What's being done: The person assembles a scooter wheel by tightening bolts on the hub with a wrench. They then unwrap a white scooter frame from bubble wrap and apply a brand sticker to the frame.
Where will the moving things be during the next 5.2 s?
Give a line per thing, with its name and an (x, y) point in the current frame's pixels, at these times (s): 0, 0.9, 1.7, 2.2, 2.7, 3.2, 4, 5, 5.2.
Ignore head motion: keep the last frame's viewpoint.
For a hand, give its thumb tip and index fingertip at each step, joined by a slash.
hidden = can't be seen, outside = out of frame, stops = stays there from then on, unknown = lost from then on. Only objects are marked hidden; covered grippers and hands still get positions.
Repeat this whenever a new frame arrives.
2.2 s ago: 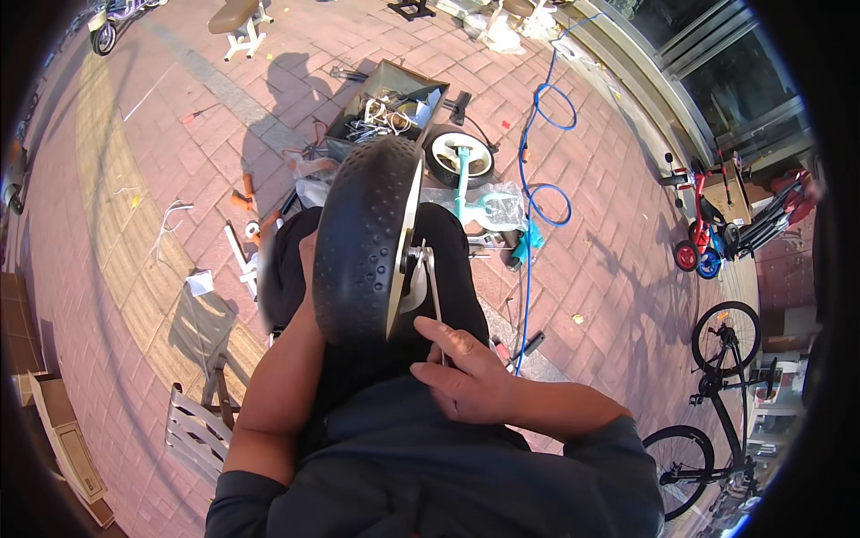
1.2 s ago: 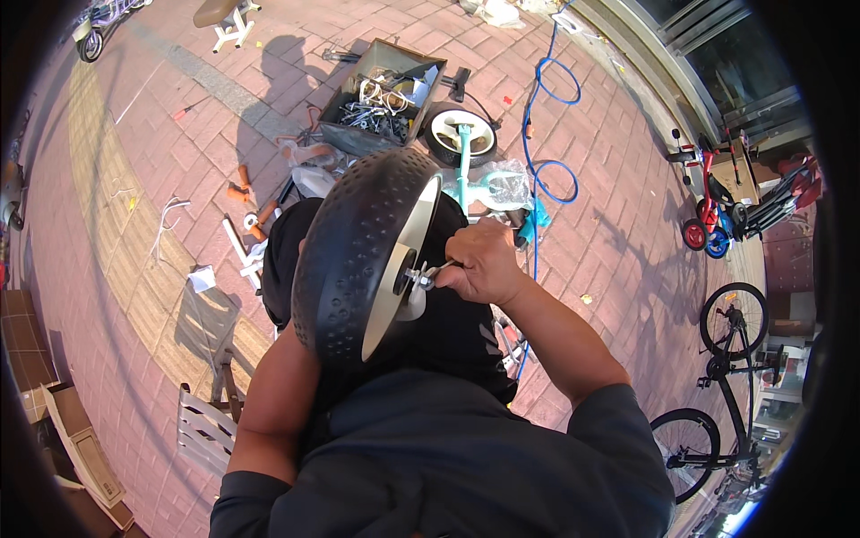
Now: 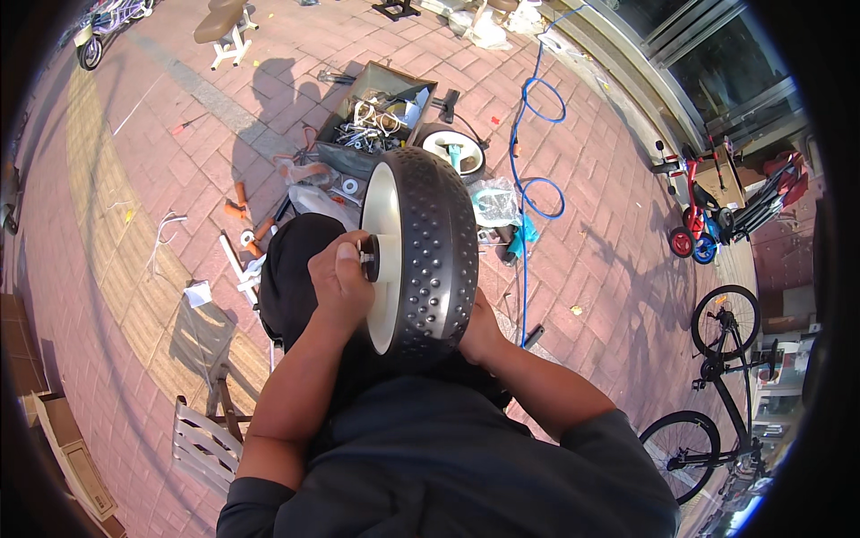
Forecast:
black-tired scooter wheel with white fork: (418, 256) (460, 264) (364, 168) (350, 202) (343, 190) (349, 236) (335, 231) (370, 239) (376, 239)
steel open-end wrench: hidden hidden (417, 227) (421, 249) (430, 216) (418, 250) (407, 244) (453, 212) (452, 214)
left hand: (345, 240)/(372, 241) (405, 248)/(410, 241) (290, 215)/(263, 170) (305, 246)/(298, 217) (308, 199)/(328, 187) (305, 228)/(334, 225) (328, 226)/(335, 209) (374, 233)/(383, 212) (378, 234)/(384, 219)
right hand: (448, 278)/(428, 307) (468, 322)/(473, 305) (376, 270)/(385, 232) (404, 292)/(403, 261) (437, 232)/(423, 245) (412, 264)/(423, 272) (410, 260)/(411, 246) (447, 169)/(466, 179) (414, 232)/(433, 229)

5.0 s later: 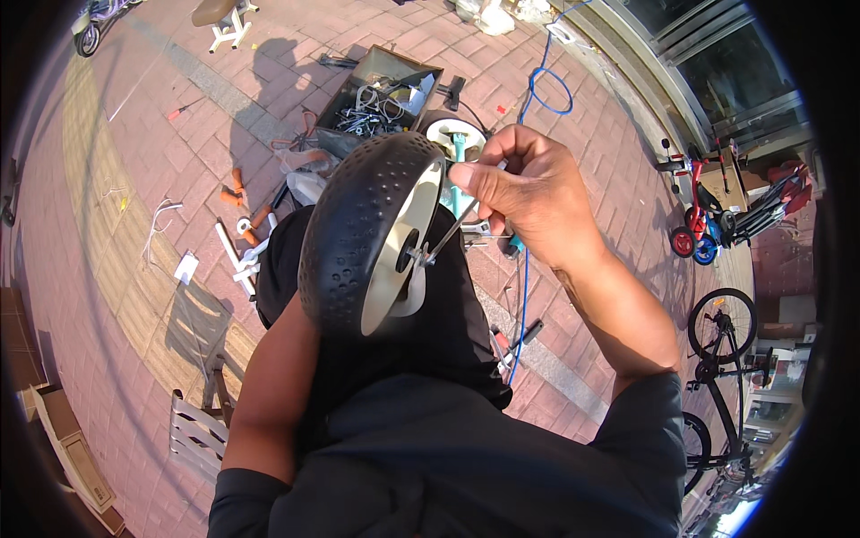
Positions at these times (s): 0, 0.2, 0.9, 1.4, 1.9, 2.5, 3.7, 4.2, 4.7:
black-tired scooter wheel with white fork: (372, 235) (378, 236) (377, 224) (379, 226) (391, 223) (390, 223) (407, 225) (411, 228) (414, 230)
steel open-end wrench: (464, 215) (462, 217) (491, 233) (464, 201) (458, 311) (470, 207) (471, 192) (470, 201) (474, 186)
left hand: (377, 230)/(386, 207) (381, 231)/(387, 215) (365, 211)/(376, 207) (369, 219)/(379, 215) (375, 222)/(380, 202) (385, 231)/(382, 208) (371, 213)/(379, 226) stops
right hand: (459, 169)/(479, 179) (421, 234)/(441, 231) (509, 224)/(504, 217) (475, 146)/(471, 163) (435, 336)/(445, 324) (491, 146)/(476, 160) (495, 159)/(486, 170) (501, 148)/(494, 176) (448, 193)/(458, 196)

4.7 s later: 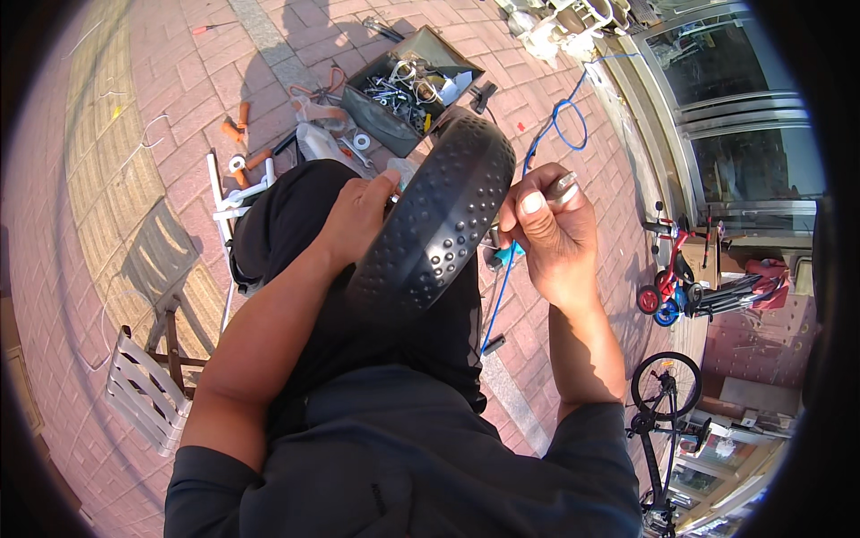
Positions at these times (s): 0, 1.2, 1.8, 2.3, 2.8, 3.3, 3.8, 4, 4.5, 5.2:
black-tired scooter wheel with white fork: (433, 218) (430, 216) (431, 219) (428, 213) (419, 206) stops
steel open-end wrench: (540, 198) (528, 172) (543, 203) (424, 348) (520, 218) (519, 184) (531, 177) (531, 203) (429, 333) (514, 173)
left hand: (402, 188)/(397, 198) (391, 174)/(399, 206) (395, 181)/(395, 200) (394, 179)/(391, 194) (406, 201)/(410, 187) (405, 200)/(401, 192) (402, 202)/(401, 187) (397, 197)/(398, 182) (397, 193)/(394, 181) (412, 209)/(415, 175)
right hand: (519, 196)/(517, 201) (534, 141)/(522, 172) (510, 200)/(510, 208) (402, 326)/(422, 320) (534, 207)/(525, 209) (526, 155)/(516, 170) (503, 162)/(500, 184) (487, 198)/(496, 207) (400, 315)/(419, 306) (525, 136)/(510, 160)

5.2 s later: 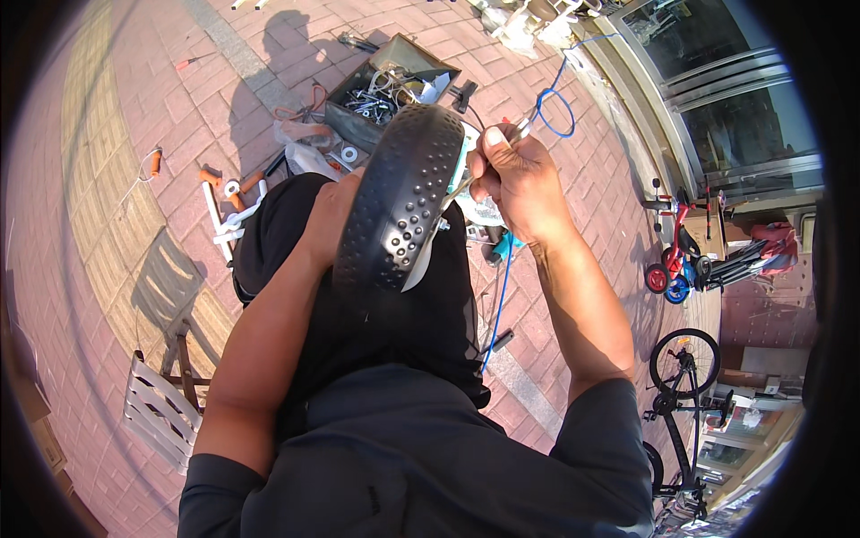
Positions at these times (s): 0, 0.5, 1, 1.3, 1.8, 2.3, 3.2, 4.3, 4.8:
black-tired scooter wheel with white fork: (400, 204) (400, 207) (404, 205) (404, 205) (394, 200) (391, 206) (396, 206) (391, 207) (384, 213)
steel open-end wrench: (484, 161) (490, 149) (500, 190) (469, 264) (471, 335) (421, 307) (477, 163) (420, 301) (414, 338)
left hand: (394, 211)/(394, 179) (387, 204)/(383, 193) (380, 195)/(375, 192) (372, 186)/(372, 189) (386, 205)/(386, 181) (359, 179)/(376, 188) (379, 195)/(385, 189) (372, 198)/(370, 186) (371, 201)/(376, 188)
right hand: (488, 124)/(478, 150) (470, 131)/(468, 162) (457, 185)/(463, 200) (414, 259)/(444, 249) (417, 317)/(445, 295) (368, 312)/(389, 291) (467, 149)/(464, 157) (362, 314)/(396, 292) (380, 330)/(396, 293)

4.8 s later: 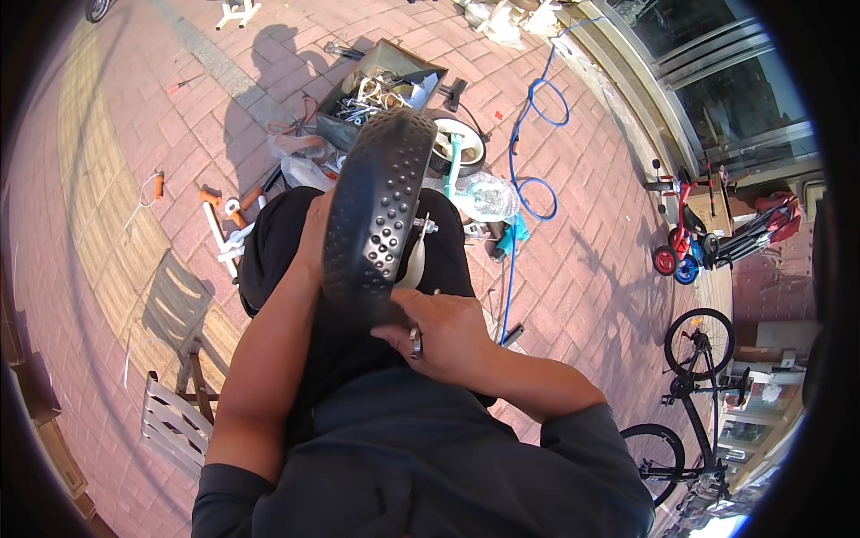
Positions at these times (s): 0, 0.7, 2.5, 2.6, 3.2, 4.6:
black-tired scooter wheel with white fork: (379, 219) (358, 218) (369, 217) (370, 217) (345, 223) (413, 216)
steel open-end wrench: (415, 340) (403, 344) (437, 276) (443, 279) (430, 242) (462, 217)
left hand: (365, 208)/(370, 195) (341, 201)/(355, 189) (354, 198)/(371, 191) (363, 207)/(377, 198) (348, 233)/(353, 225) (395, 219)/(382, 211)
right hand: (381, 335)/(394, 298) (384, 334)/(394, 308) (400, 280)/(412, 256) (406, 256)/(419, 232) (437, 206)/(442, 240) (443, 248)/(458, 200)

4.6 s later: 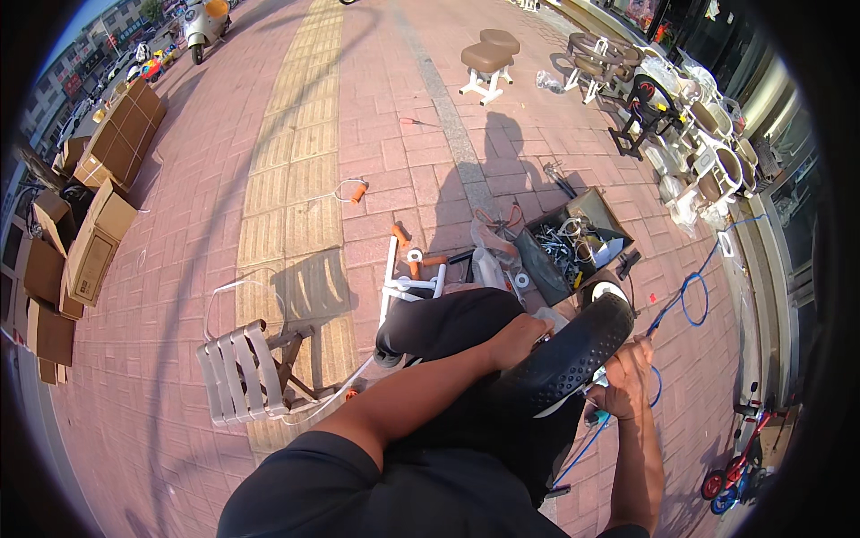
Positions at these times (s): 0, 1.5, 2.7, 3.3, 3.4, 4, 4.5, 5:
black-tired scooter wheel with white fork: (567, 356) (529, 332) (537, 332) (545, 329) (546, 329) (558, 332) (569, 325) (529, 334)
steel open-end wrench: (601, 375) (520, 439) (595, 383) (531, 431) (536, 426) (585, 390) (580, 412) (591, 397)
left hand: (554, 352)/(548, 341) (529, 320)/(535, 315) (527, 315)/(538, 314) (521, 298)/(536, 311) (523, 299)/(536, 311) (527, 293)/(533, 314) (530, 294)/(531, 315) (526, 321)/(535, 320)
right hand: (577, 391)/(603, 361) (512, 434)/(530, 422) (563, 397)/(585, 386) (519, 427)/(543, 411) (523, 423)/(545, 410) (547, 398)/(571, 383) (560, 417)/(569, 413) (552, 413)/(568, 398)

